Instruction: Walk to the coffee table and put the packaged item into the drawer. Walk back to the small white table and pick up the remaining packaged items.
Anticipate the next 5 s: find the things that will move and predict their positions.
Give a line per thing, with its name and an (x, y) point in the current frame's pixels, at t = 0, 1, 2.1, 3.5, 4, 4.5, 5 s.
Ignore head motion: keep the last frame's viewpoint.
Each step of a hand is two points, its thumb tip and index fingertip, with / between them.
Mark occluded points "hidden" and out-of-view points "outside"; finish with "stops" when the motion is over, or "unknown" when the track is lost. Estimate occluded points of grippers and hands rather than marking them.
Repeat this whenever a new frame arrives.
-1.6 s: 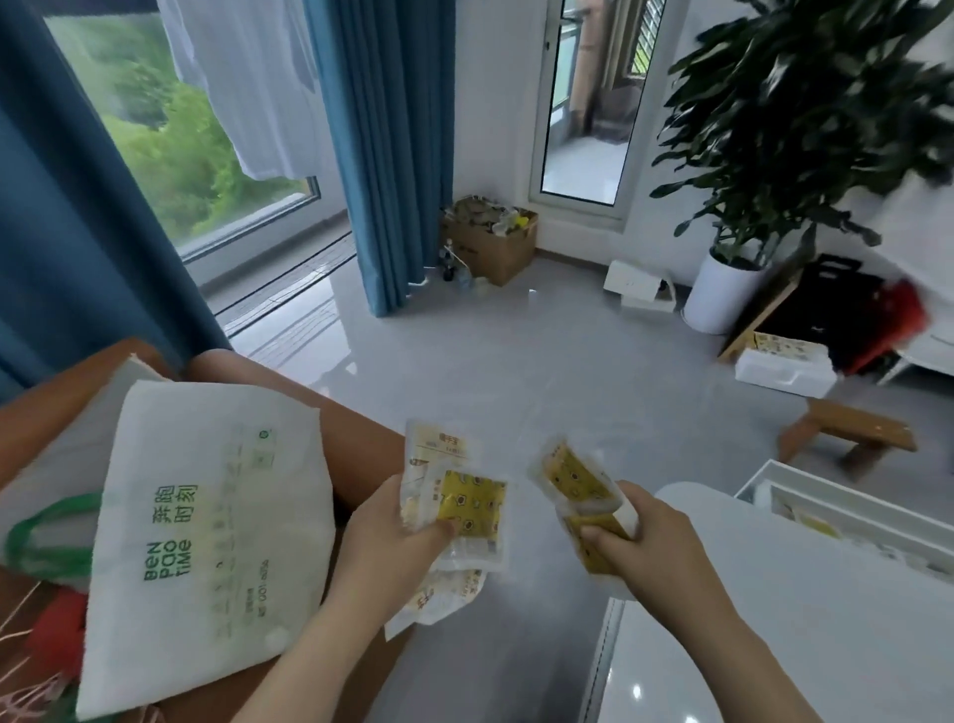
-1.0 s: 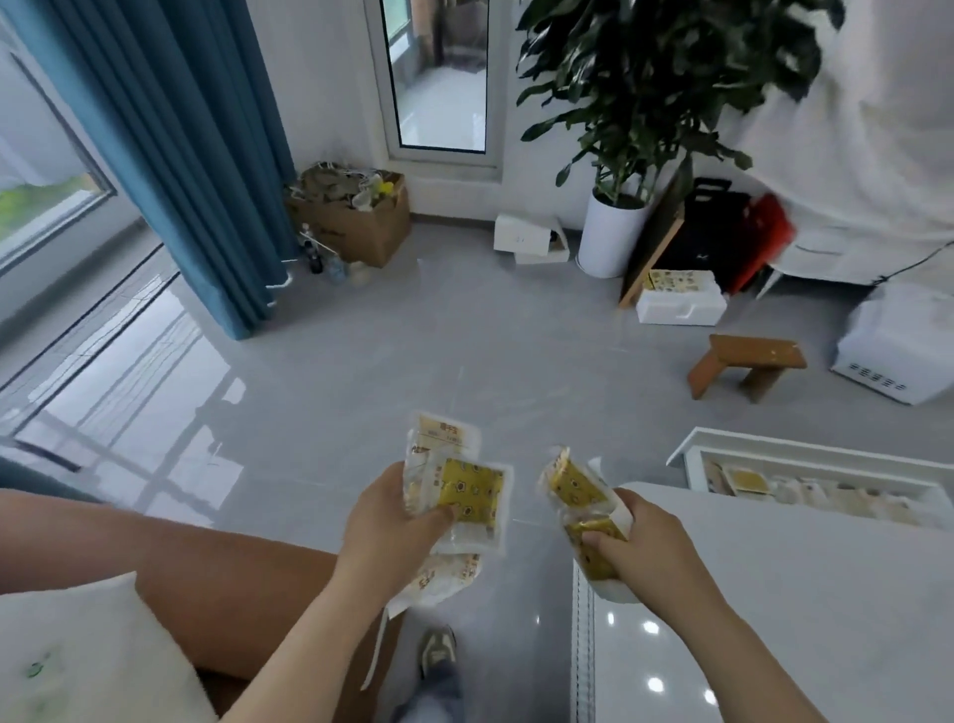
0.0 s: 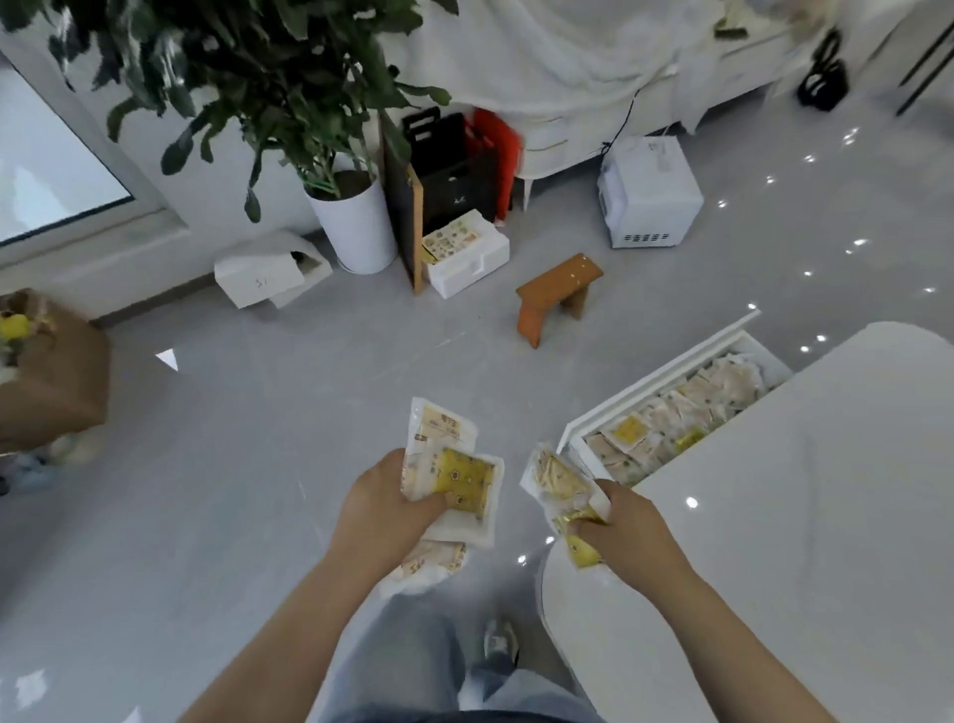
bunch of yellow and white snack packets: (447, 489) (644, 283) (725, 330) (757, 338) hidden hidden hidden
small bunch of yellow snack packets: (566, 502) (666, 434) (658, 435) (639, 438) (639, 438) (639, 438) hidden
left hand: (442, 490)/(435, 466) (642, 283)/(652, 275) (736, 327)/(733, 329) (768, 328)/(777, 332) (801, 301)/(812, 313) (702, 342)/(723, 365) (506, 511)/(509, 559)
right hand: (574, 517)/(576, 507) (692, 368)/(703, 364) (711, 372)/(714, 383) (746, 389)/(746, 390) (750, 372)/(761, 379) (594, 421)/(627, 443) (325, 593)/(336, 612)

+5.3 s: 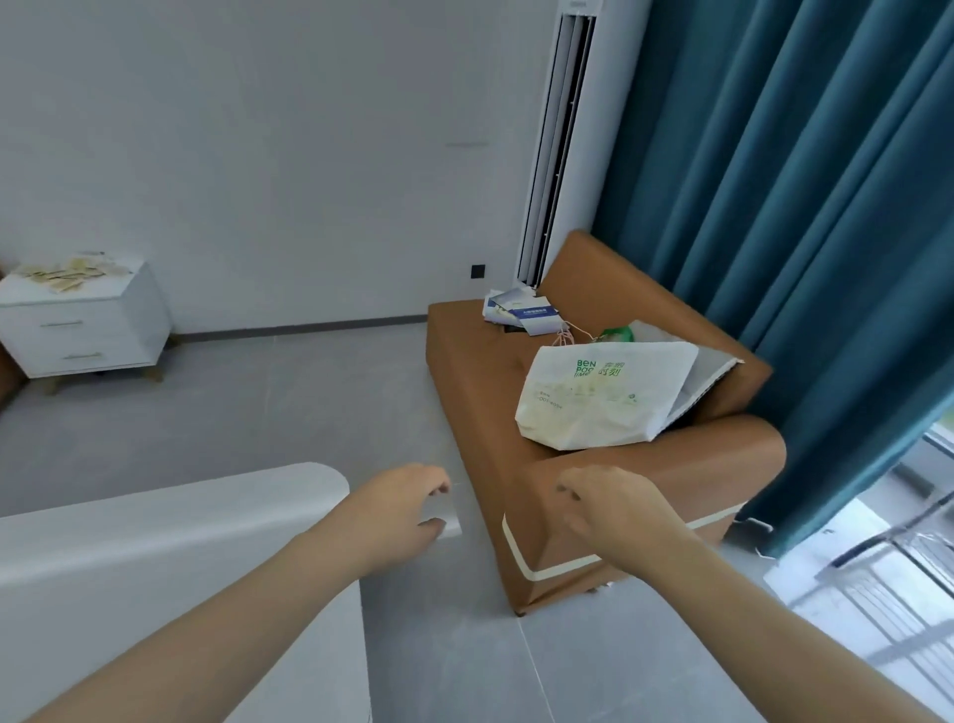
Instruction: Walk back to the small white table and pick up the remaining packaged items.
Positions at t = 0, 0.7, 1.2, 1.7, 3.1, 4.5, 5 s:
left hand: (446, 510)/(454, 483) (500, 312)/(500, 300) (430, 260)/(427, 252) (362, 220)/(359, 214) (157, 171)/(151, 169) (35, 200)/(33, 203) (49, 246)/(42, 250)
right hand: (569, 504)/(561, 492) (560, 304)/(550, 296) (478, 250)/(471, 246) (399, 208)/(390, 206) (192, 166)/(184, 167) (88, 193)/(84, 196) (95, 233)/(94, 232)

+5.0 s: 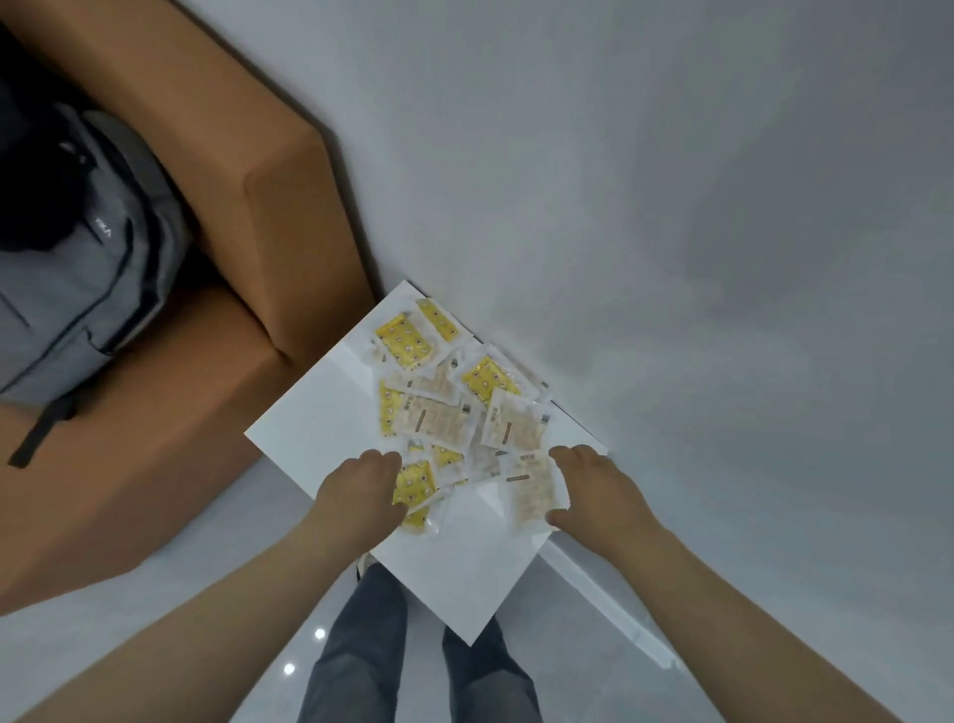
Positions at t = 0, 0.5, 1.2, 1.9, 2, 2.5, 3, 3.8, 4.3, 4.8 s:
handful of yellow snack packets: (416, 490) (420, 489) (393, 490) (425, 423) (426, 423) (439, 429) (396, 460) (428, 425) (729, 609) hidden
handful of white and beige snack packets: (523, 462) (520, 463) (520, 470) (485, 460) (481, 460) (489, 469) (508, 478) (616, 485) outside hidden
left hand: (407, 494)/(395, 467) (426, 495)/(401, 465) (403, 486)/(385, 480) (449, 422)/(420, 425) (439, 420)/(415, 424) (454, 425)/(428, 423) (408, 447)/(391, 446) (433, 423)/(406, 398) (743, 627)/(696, 623) unknown
right hand: (547, 510)/(551, 452) (510, 484)/(511, 394) (510, 490)/(525, 431) (474, 449)/(531, 434) (466, 448)/(523, 438) (474, 461)/(506, 459) (501, 475)/(527, 484) (623, 518)/(656, 524) outside unknown

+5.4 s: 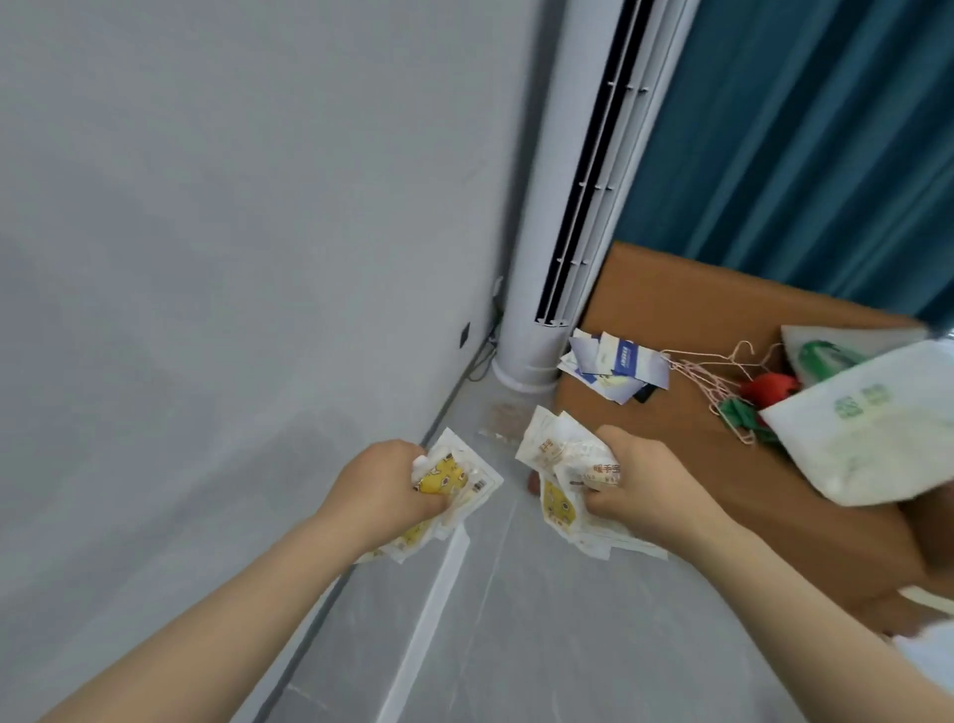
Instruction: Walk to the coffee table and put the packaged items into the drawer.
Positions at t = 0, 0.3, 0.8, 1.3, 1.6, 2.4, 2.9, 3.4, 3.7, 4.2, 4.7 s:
handful of yellow snack packets: (443, 489) (614, 461) (808, 460) (916, 427) outside outside outside outside outside outside outside
handful of white and beige snack packets: (574, 480) (728, 486) (925, 501) outside outside outside outside outside outside outside outside
left hand: (445, 496)/(424, 495) (613, 471)/(596, 465) (811, 462)/(790, 451) (916, 429)/(905, 414) outside outside outside outside outside outside outside
right hand: (588, 491)/(602, 473) (745, 501)/(763, 489) (937, 511)/outside outside outside outside outside outside outside outside outside

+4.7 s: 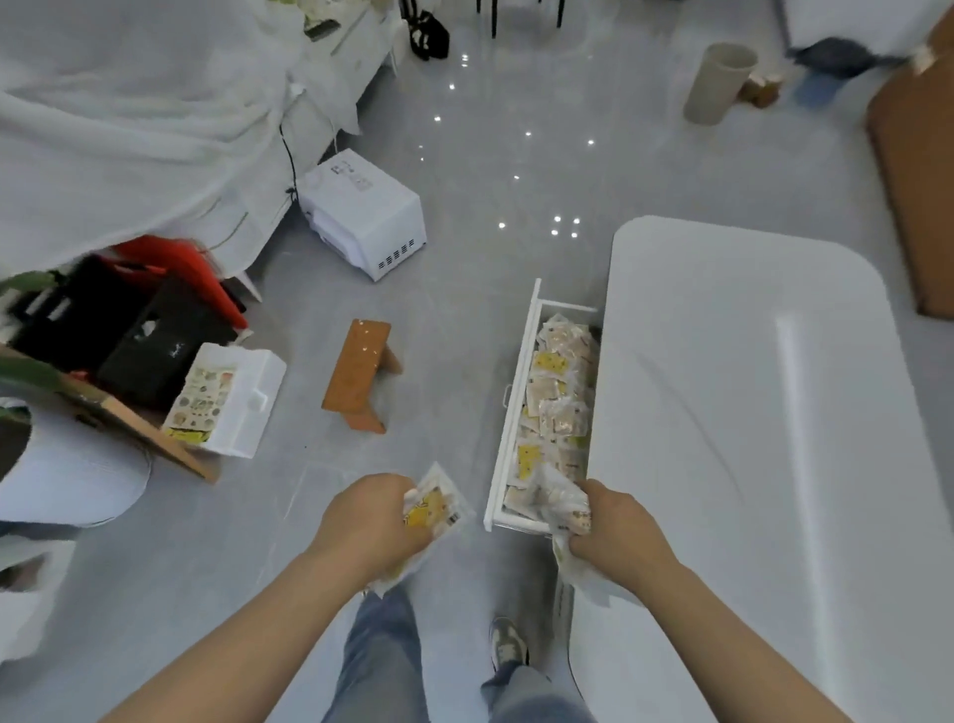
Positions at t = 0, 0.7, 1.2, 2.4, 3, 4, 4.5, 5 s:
handful of yellow snack packets: (431, 514) (413, 359) (501, 306) (560, 349) (570, 382) (570, 337) hidden hidden
handful of white and beige snack packets: (563, 520) (517, 446) (563, 389) (555, 399) (550, 443) (557, 383) hidden hidden
left hand: (440, 510)/(416, 508) (415, 359)/(419, 346) (500, 306)/(494, 297) (561, 348)/(560, 342) (572, 374)/(575, 372) (575, 327)/(586, 327) (643, 386)/(694, 405) unknown
right hand: (569, 533)/(576, 500) (512, 455)/(534, 448) (559, 401)/(577, 397) (561, 409)/(570, 409) (538, 455)/(552, 461) (559, 408)/(578, 411) (597, 484)/(653, 516) unknown

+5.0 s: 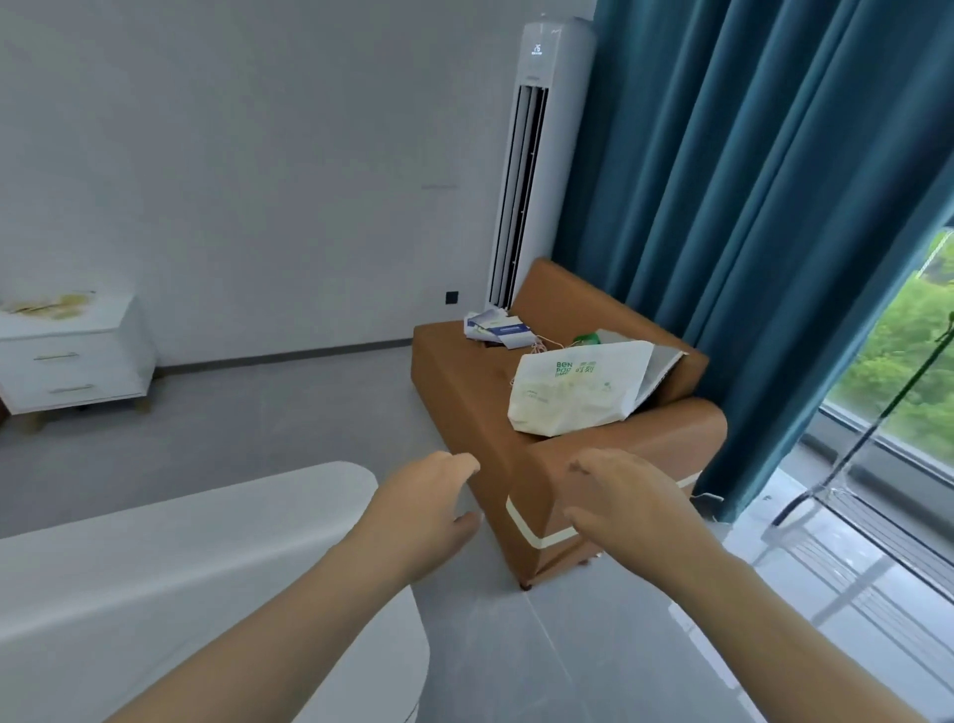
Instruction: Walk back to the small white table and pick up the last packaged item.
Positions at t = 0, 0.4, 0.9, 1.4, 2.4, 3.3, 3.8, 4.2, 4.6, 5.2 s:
left hand: (484, 496)/(484, 454) (520, 344)/(516, 322) (536, 261)/(531, 247) (494, 225)/(485, 216) (334, 185)/(324, 178) (194, 187)/(181, 181) (134, 186)/(122, 183) (74, 199)/(63, 197) (32, 210)/(22, 210) (26, 243)/(18, 246)
right hand: (566, 500)/(560, 458) (567, 340)/(563, 316) (571, 260)/(567, 243) (518, 220)/(512, 209) (351, 179)/(343, 170) (217, 178)/(208, 173) (165, 184)/(155, 180) (117, 197)/(108, 196) (84, 208)/(79, 209) (71, 238)/(69, 240)

